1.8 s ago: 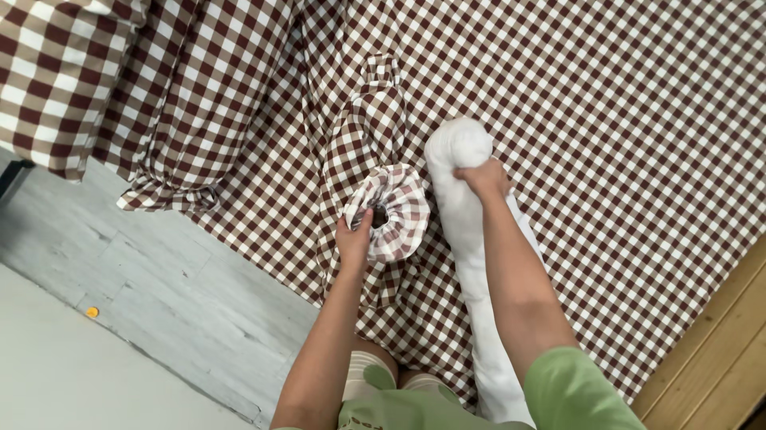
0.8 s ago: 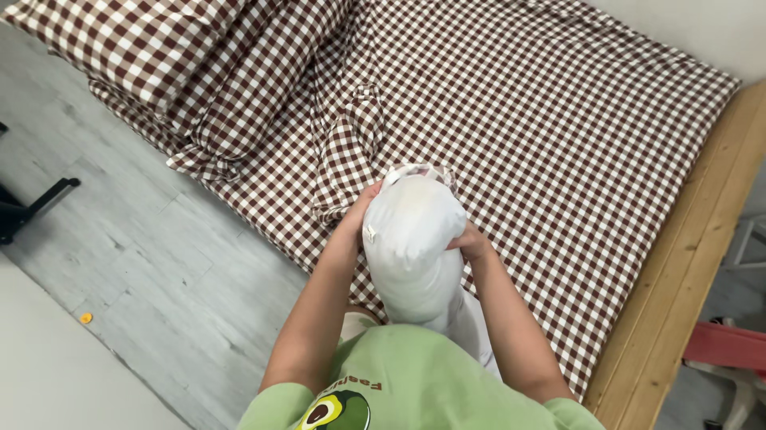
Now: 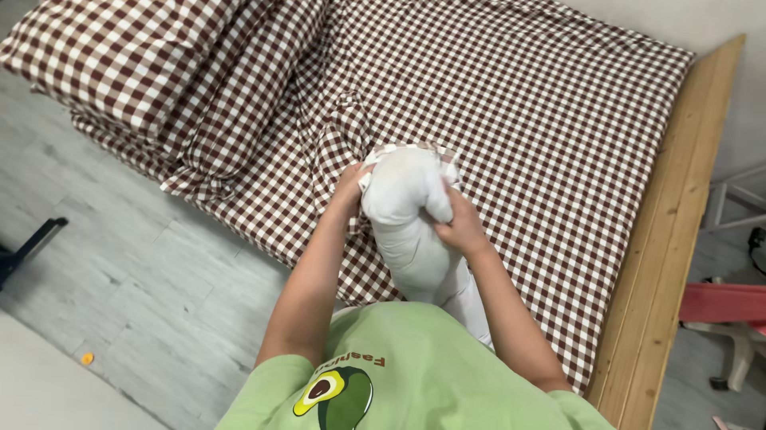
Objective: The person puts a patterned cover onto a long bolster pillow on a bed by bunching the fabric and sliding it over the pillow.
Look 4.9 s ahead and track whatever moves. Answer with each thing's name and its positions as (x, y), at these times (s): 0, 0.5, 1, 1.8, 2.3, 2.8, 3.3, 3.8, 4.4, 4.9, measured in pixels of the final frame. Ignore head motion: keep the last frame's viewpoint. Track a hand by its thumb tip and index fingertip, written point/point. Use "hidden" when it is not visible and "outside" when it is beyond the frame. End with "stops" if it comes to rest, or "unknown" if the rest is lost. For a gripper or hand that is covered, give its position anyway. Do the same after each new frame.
long white bolster pillow: (419, 245) (417, 247) (427, 248) (445, 266) (425, 267) (413, 271) (416, 270) (435, 268) (431, 271) (422, 279)
brown checkered bolster cover: (347, 153) (373, 148) (406, 151) (439, 170) (414, 158) (398, 187) (403, 174) (430, 167) (428, 166) (403, 166)
left hand: (379, 169)/(380, 169) (400, 175)/(380, 161) (373, 171)/(366, 156) (425, 226)/(434, 225) (429, 185)/(435, 184) (412, 166)/(415, 156) (409, 181)/(417, 171) (404, 187)/(404, 182) (430, 211)/(435, 204) (444, 204)/(447, 200)
right hand: (427, 212)/(438, 176) (421, 193)/(421, 176) (461, 188)/(458, 176) (494, 179)/(494, 176) (446, 196)/(458, 183) (409, 209)/(436, 186) (425, 200)/(435, 181) (474, 181)/(477, 170) (458, 184)/(466, 179) (425, 209)/(441, 187)

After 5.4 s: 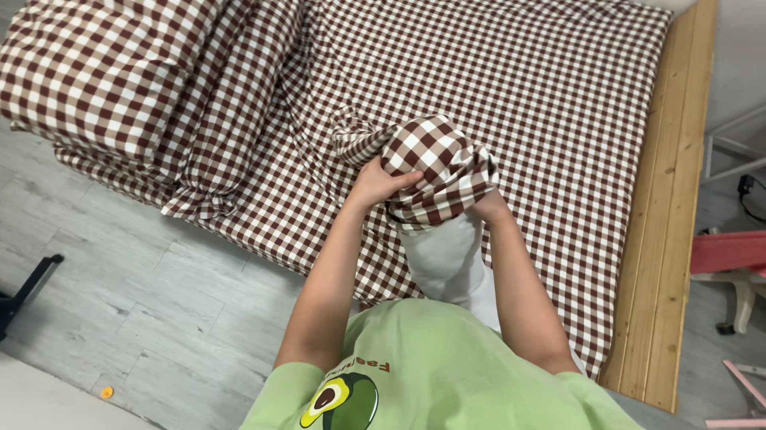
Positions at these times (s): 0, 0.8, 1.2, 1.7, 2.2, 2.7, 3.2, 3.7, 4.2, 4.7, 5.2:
long white bolster pillow: (445, 263) (494, 281) (487, 279) (467, 291) (458, 270) (463, 272) (453, 263) (442, 269) (447, 268) (450, 265) (541, 228)
brown checkered bolster cover: (429, 165) (424, 133) (429, 136) (434, 151) (409, 165) (407, 134) (395, 136) (386, 150) (385, 148) (398, 163) (408, 176)
left hand: (419, 176)/(393, 158) (402, 128)/(393, 141) (407, 120)/(395, 136) (405, 132)/(402, 132) (369, 148)/(378, 138) (455, 204)/(451, 202) (415, 175)/(413, 168) (419, 198)/(421, 192) (426, 195)/(428, 186) (402, 163)/(415, 140) (424, 211)/(408, 172)
right hand: (454, 194)/(457, 175) (418, 216)/(421, 204) (421, 233)/(416, 224) (446, 241)/(441, 234) (448, 209)/(455, 186) (443, 195)/(461, 195) (424, 209)/(449, 190) (430, 205)/(432, 182) (435, 202)/(440, 184) (442, 203)/(442, 188) (456, 166)/(454, 142)

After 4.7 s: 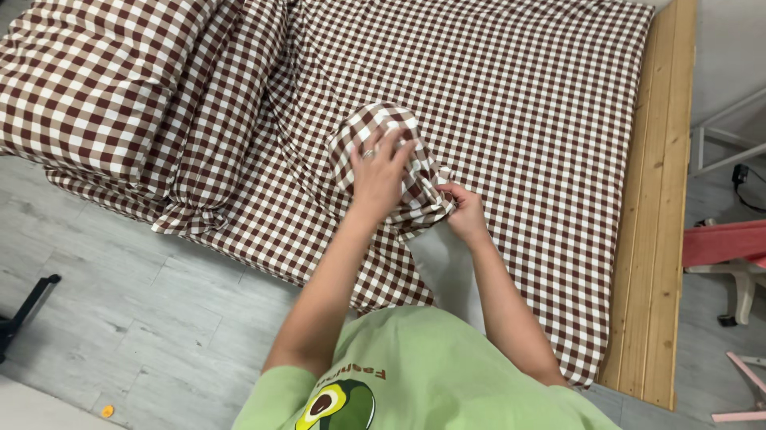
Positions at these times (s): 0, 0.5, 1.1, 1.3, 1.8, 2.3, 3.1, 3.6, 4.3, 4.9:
long white bolster pillow: (445, 265) (533, 225) (482, 242) (481, 235) (486, 232) (498, 251) (505, 256) (500, 251) (516, 269) (512, 250)
brown checkered bolster cover: (389, 167) (399, 179) (354, 196) (354, 197) (366, 206) (366, 209) (364, 209) (361, 206) (369, 223) (379, 207)
left hand: (392, 167)/(404, 145) (417, 213)/(400, 175) (355, 224)/(355, 221) (353, 225)/(353, 225) (354, 229)/(353, 230) (358, 232)/(354, 237) (365, 261)/(370, 255) (383, 244)/(382, 218) (378, 261)/(381, 218) (377, 238)/(380, 219)
right hand: (435, 203)/(434, 189) (446, 168)/(443, 144) (405, 222)/(405, 219) (404, 221)/(402, 221) (458, 204)/(461, 206) (442, 236)/(435, 200) (451, 275)/(452, 257) (412, 236)/(424, 232) (463, 260)/(478, 223) (479, 264)/(489, 251)

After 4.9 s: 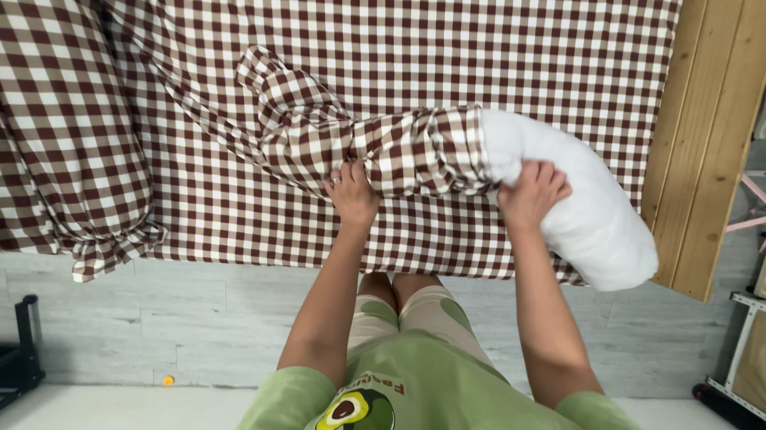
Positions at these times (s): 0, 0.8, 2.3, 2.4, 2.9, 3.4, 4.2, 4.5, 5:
long white bolster pillow: (557, 173) (553, 215) (560, 228) (561, 229) (631, 276) (532, 276) (533, 296) (539, 319) (535, 332)
brown checkered bolster cover: (353, 143) (349, 161) (357, 155) (359, 154) (440, 129) (470, 46) (499, 137) (467, 182) (448, 208)
left hand: (364, 187)/(360, 162) (285, 183)/(280, 187) (367, 160)/(354, 143) (349, 155)/(333, 138) (319, 151)/(301, 161) (432, 119)/(364, 55) (475, 205)/(449, 188) (488, 199)/(477, 176) (468, 186)/(450, 145)
right hand: (506, 189)/(519, 170) (481, 222)/(503, 201) (459, 197)/(463, 172) (459, 192)/(467, 177) (566, 193)/(581, 163) (510, 215)/(520, 155) (566, 140)/(600, 84) (491, 180)/(516, 122) (458, 210)/(489, 147)

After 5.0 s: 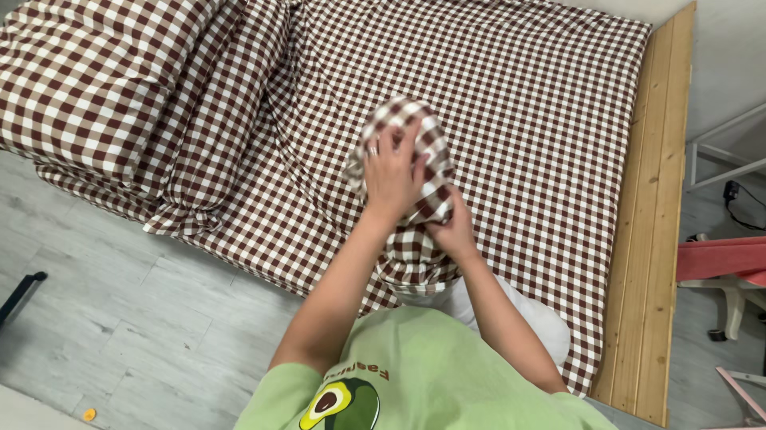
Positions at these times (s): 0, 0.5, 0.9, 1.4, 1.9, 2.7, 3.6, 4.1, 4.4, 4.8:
long white bolster pillow: (455, 301) (456, 300) (456, 304) (463, 306) (474, 319) (468, 309) (463, 306) (478, 313) (482, 307) (511, 295)
brown checkered bolster cover: (413, 191) (402, 169) (396, 192) (431, 171) (466, 183) (442, 183) (405, 188) (454, 173) (456, 161) (432, 133)
left hand: (420, 155)/(414, 127) (446, 220)/(448, 215) (410, 156)/(418, 140) (425, 181)/(438, 171) (412, 191)/(417, 187) (454, 184)/(452, 184) (445, 193)/(456, 184) (394, 170)/(394, 173) (437, 176)/(416, 145) (429, 137)/(387, 129)
right hand: (422, 220)/(442, 179) (423, 200)/(456, 160) (410, 227)/(444, 172) (468, 193)/(471, 175) (519, 196)/(507, 180) (481, 182)/(492, 164) (420, 212)/(469, 159) (527, 164)/(504, 157) (509, 176)/(517, 122) (428, 218)/(450, 208)

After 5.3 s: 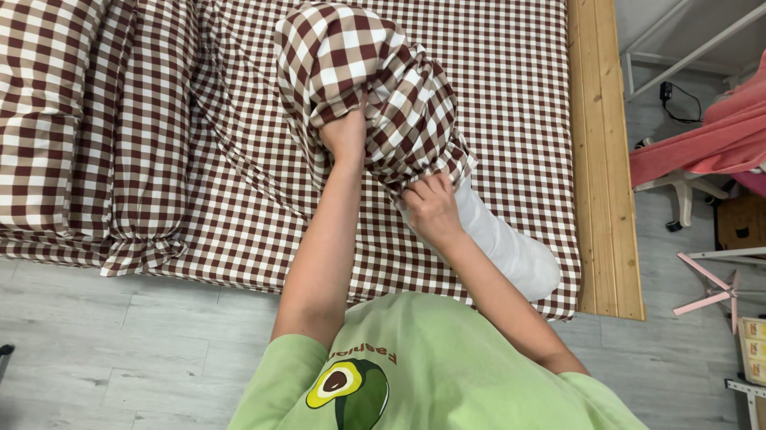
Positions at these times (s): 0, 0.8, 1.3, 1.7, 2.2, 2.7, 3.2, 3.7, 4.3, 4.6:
long white bolster pillow: (493, 241) (473, 252) (463, 251) (467, 261) (468, 258) (540, 198) (472, 244) (467, 240) (471, 250) (472, 247)
brown checkered bolster cover: (377, 102) (375, 124) (362, 134) (355, 141) (354, 139) (394, 128) (346, 191) (340, 187) (350, 197) (354, 194)
left hand: (366, 95)/(324, 104) (345, 120)/(319, 116) (320, 129)/(317, 114) (299, 135)/(309, 122) (300, 149)/(311, 134) (311, 183)/(296, 181) (330, 221)/(328, 216) (359, 237)/(360, 234) (362, 230)/(363, 227) (346, 215)/(342, 204)
right hand: (401, 202)/(406, 198) (455, 183)/(448, 185) (462, 182)/(455, 173) (463, 204)/(469, 194) (437, 212)/(434, 195) (488, 177)/(494, 179) (403, 266)/(401, 256) (370, 211)/(375, 195) (373, 256)/(388, 209) (386, 225)/(393, 209)

